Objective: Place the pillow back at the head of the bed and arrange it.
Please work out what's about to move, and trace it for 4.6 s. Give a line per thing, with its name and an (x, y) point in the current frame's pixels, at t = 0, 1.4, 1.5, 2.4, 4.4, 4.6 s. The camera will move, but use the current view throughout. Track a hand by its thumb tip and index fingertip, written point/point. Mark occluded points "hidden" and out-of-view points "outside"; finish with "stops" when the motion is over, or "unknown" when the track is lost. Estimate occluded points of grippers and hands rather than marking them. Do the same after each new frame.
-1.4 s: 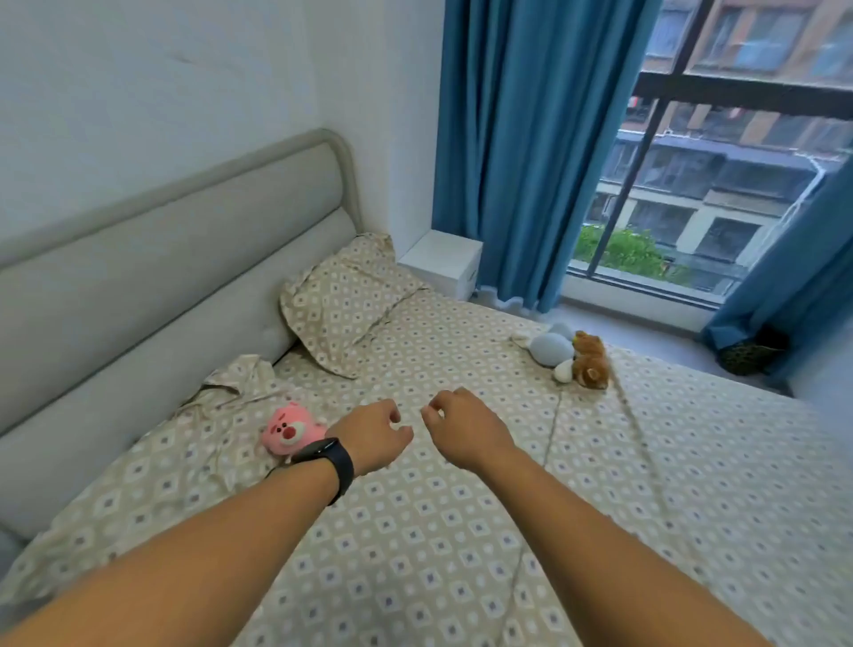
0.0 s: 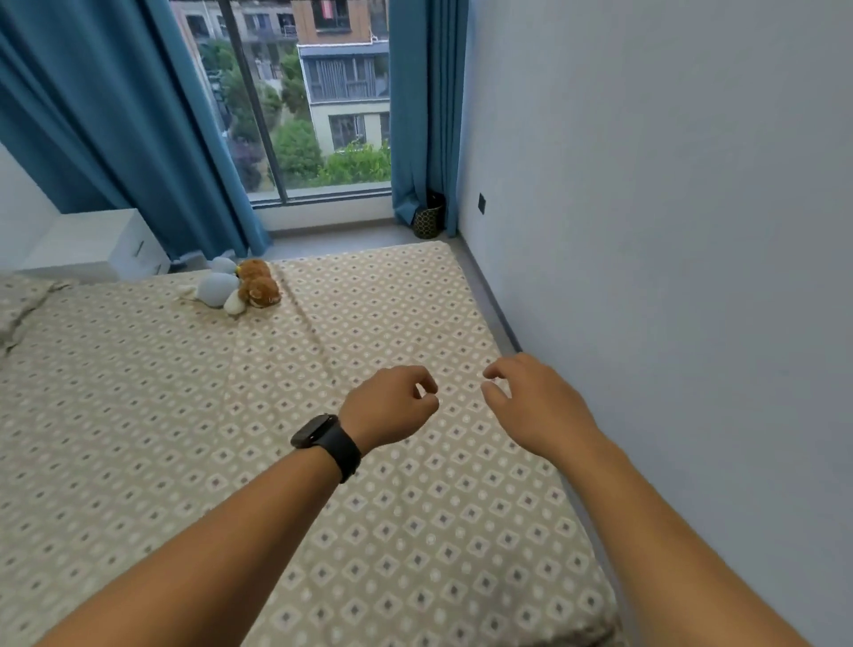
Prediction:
beige patterned bed sheet: (247, 414) (247, 414) (247, 414) (247, 414) (397, 294) (388, 301)
left hand: (436, 388)/(439, 386) (494, 295)/(481, 300) (493, 290)/(479, 296) (439, 191)/(432, 198) (448, 250)/(450, 246) (450, 251)/(450, 243)
right hand: (486, 377)/(484, 368) (476, 286)/(455, 286) (482, 285)/(460, 284) (438, 183)/(425, 186) (416, 236)/(417, 244) (417, 239)/(415, 240)

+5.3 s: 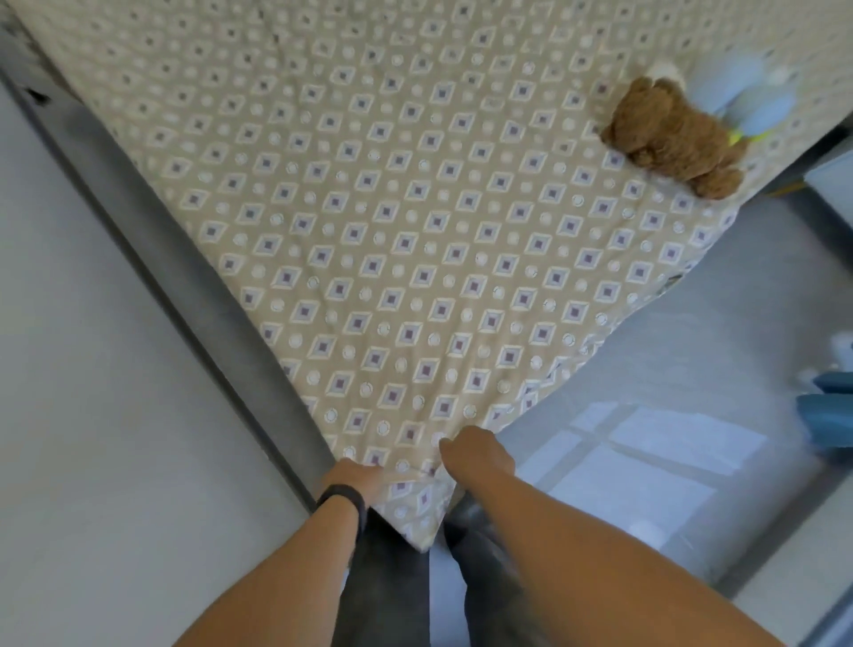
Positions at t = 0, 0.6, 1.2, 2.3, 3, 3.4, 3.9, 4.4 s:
beige patterned bed sheet: (400, 147) (466, 48) stops
light blue plush toy with white ears: (737, 91) (737, 91) (737, 91) (723, 93) outside outside outside outside
left hand: (381, 470)/(370, 482) (736, 289)/(729, 300) outside (793, 97)/(747, 94) outside outside outside outside
right hand: (450, 443)/(454, 455) (789, 280)/(794, 297) outside outside outside outside outside outside

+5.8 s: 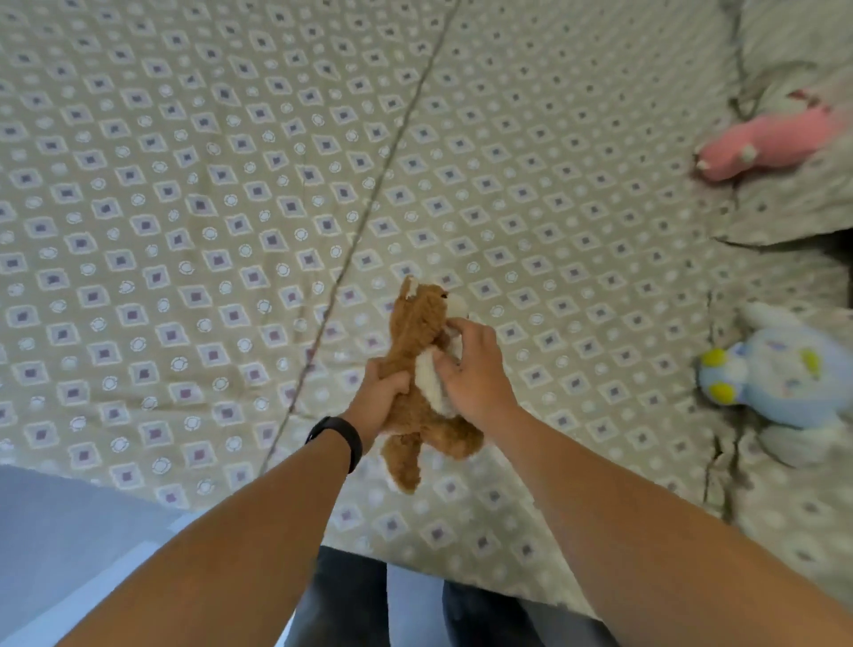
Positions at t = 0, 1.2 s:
brown plush dog: (424, 380) (799, 293)
left hand: (412, 384)/(404, 368) (697, 317)/(684, 310)
right hand: (438, 347)/(450, 319) (835, 316)/outside

